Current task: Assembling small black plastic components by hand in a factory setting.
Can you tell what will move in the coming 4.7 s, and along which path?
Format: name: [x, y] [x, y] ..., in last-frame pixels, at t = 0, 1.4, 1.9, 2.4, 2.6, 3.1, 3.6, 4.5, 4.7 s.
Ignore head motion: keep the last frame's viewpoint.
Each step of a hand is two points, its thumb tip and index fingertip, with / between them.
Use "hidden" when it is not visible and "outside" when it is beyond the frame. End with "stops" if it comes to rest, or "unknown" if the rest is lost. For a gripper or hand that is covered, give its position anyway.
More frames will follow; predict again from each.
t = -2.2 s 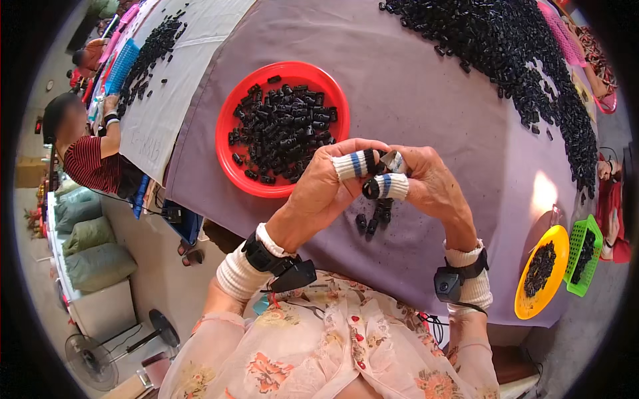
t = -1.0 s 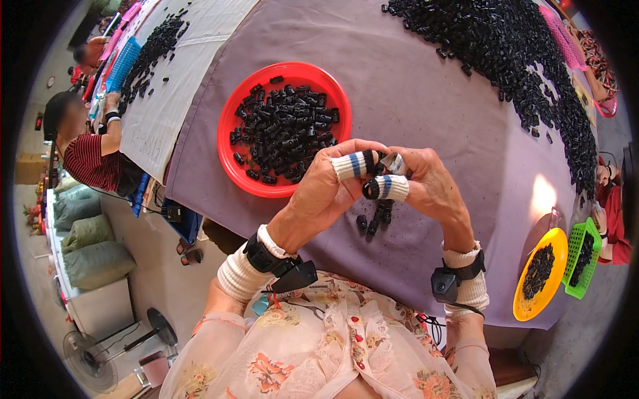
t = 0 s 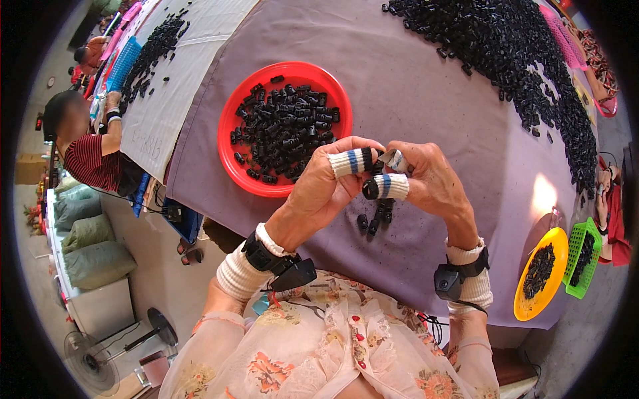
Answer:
small trimming knife with wrapped handle: [396, 160] [397, 162] [393, 168] [391, 157] [393, 161] [400, 158] [402, 157] [404, 156] [407, 149]
small black plastic part: [378, 163] [376, 165] [378, 162] [372, 158] [375, 156] [372, 158] [370, 151] stops
right hand: [371, 184]/[389, 175] [372, 185]/[388, 179] [373, 185]/[389, 180] [369, 180]/[386, 170] [369, 182]/[386, 171] [375, 176]/[383, 162] [377, 169]/[385, 153] [375, 167]/[383, 154] [381, 162]/[387, 152]

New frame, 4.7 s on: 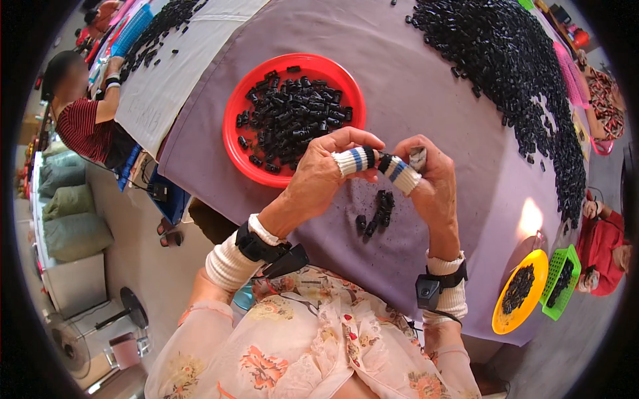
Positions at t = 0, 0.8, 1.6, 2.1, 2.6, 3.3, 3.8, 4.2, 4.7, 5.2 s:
small trimming knife with wrapped handle: [417, 158] [424, 156] [428, 152] [429, 164] [425, 172] [430, 142] [433, 144] [440, 146] [432, 154] [429, 155]
small black plastic part: [380, 157] [380, 146] [375, 149] [323, 169] hidden hidden hidden hidden hidden hidden
small black plastic part: [360, 223] [360, 223] [360, 223] [360, 223] [368, 195] [383, 126] [392, 130] [393, 144] [394, 159] [395, 152]
left hand: [370, 153]/[378, 145] [361, 141]/[378, 141] [356, 145]/[372, 151] [313, 173]/[330, 163] [346, 228]/[363, 223] [360, 118]/[379, 120] [371, 122]/[386, 123] [370, 129]/[387, 132] [376, 140]/[393, 139] [374, 138]/[387, 136]
right hand: [391, 167]/[398, 157] [391, 165]/[396, 150] [402, 158]/[405, 159] [406, 171]/[412, 174] [401, 178]/[407, 180] [391, 155]/[406, 150] [397, 153]/[408, 146] [407, 158]/[409, 136] [400, 170]/[404, 150] [399, 166]/[404, 148]

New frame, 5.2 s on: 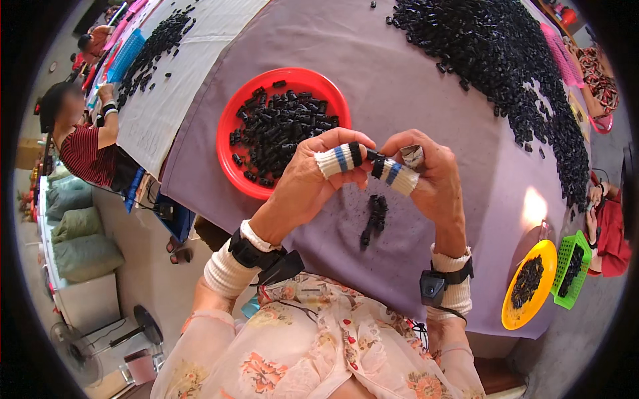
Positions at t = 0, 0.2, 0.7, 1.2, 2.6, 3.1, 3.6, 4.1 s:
small trimming knife with wrapped handle: [412, 156] [407, 160] [403, 164] [404, 167] [398, 173] [405, 170] [390, 163] [390, 164]
small black plastic part: [374, 157] [373, 155] [372, 160] [369, 159] [364, 158] [356, 155] [370, 164] [370, 165]
left hand: [353, 145]/[368, 142] [356, 144]/[370, 143] [362, 158]/[369, 144] [364, 162]/[367, 142] [355, 157]/[362, 140] [339, 150]/[358, 133] [352, 157]/[373, 144] [356, 158]/[375, 143]
right hand: [383, 170]/[386, 151] [382, 172]/[384, 153] [379, 174]/[384, 160] [378, 175]/[383, 159] [373, 180]/[377, 168] [369, 182]/[388, 177] [362, 187]/[383, 176] [362, 189]/[380, 178]

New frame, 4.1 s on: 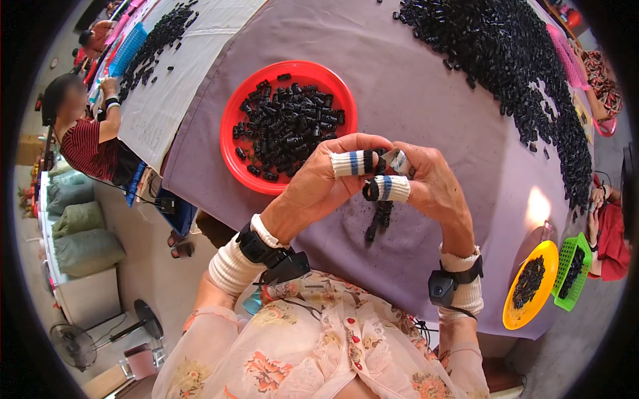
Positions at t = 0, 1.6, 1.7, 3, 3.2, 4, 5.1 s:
small trimming knife with wrapped handle: [398, 161] [402, 159] [401, 159] [415, 154] [415, 154] [405, 163] [399, 160]
right hand: [370, 185]/[388, 174] [374, 182]/[393, 173] [373, 182]/[392, 172] [379, 172]/[399, 164] [378, 173]/[396, 151] [377, 177]/[388, 148] [368, 181]/[389, 169]

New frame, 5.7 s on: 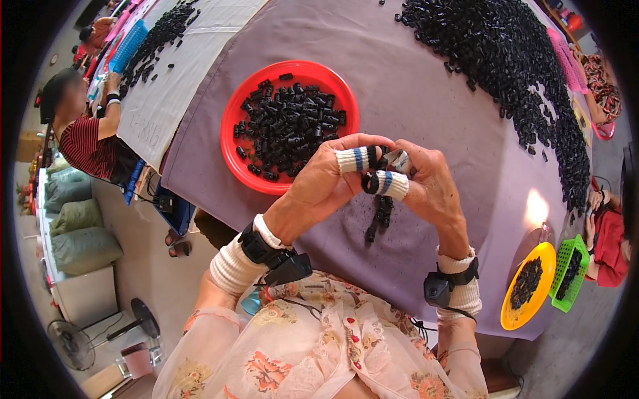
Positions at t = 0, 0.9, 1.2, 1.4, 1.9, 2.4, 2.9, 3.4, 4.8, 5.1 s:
small trimming knife with wrapped handle: [399, 161] [411, 166] [412, 151] [405, 153] [410, 152] [396, 157] [396, 154] [396, 158] [396, 165] [404, 156]
small black plastic part: [383, 158] [380, 168] [377, 143] [375, 144] [371, 145] [374, 149] [378, 153] stops
left hand: [365, 146]/[385, 140] [362, 151]/[377, 145] [356, 141]/[373, 134] [353, 142]/[370, 135] [351, 140]/[372, 135] [355, 141]/[378, 131] [359, 145]/[380, 139] [362, 146]/[382, 142] [370, 148]/[385, 141] [362, 145]/[383, 139]
right hand: [370, 181]/[385, 163] [390, 176]/[382, 156] [387, 163]/[388, 144] [383, 163]/[384, 146] [383, 166]/[385, 156] [370, 176]/[389, 172] [370, 177]/[389, 172] [371, 178]/[381, 170] [372, 185]/[383, 181] [376, 181]/[393, 172]

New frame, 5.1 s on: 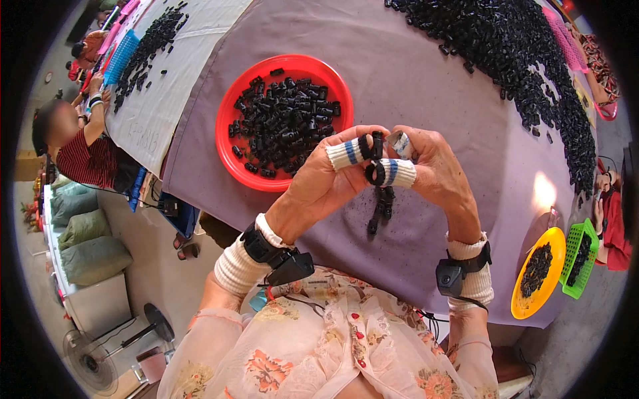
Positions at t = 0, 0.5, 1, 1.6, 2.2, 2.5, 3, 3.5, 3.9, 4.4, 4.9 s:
small trimming knife with wrapped handle: [400, 144] [397, 146] [395, 153] [398, 149] [392, 153] [403, 133] [387, 97] [398, 100] [397, 111] [442, 138] [440, 161]
small black plastic part: [377, 145] [378, 148] [378, 149] [377, 148] [373, 147] [289, 122] hidden hidden hidden hidden hidden
left hand: [355, 136]/[378, 127] [359, 138]/[381, 130] [357, 142]/[379, 134] [360, 139]/[379, 131] [354, 138]/[371, 129] [286, 123]/[287, 106] [368, 149]/[369, 126] [371, 147]/[372, 136] [379, 167]/[382, 156] [360, 188]/[371, 179] [371, 192]/[375, 185]
right hand: [373, 171]/[390, 161] [371, 172]/[387, 161] [370, 176]/[384, 167] [371, 173]/[390, 164] [370, 172]/[390, 166] [379, 154]/[393, 156] [373, 109]/[370, 119] [374, 107]/[380, 111] [378, 121]/[379, 118] [427, 142]/[423, 147] [422, 165]/[424, 167]

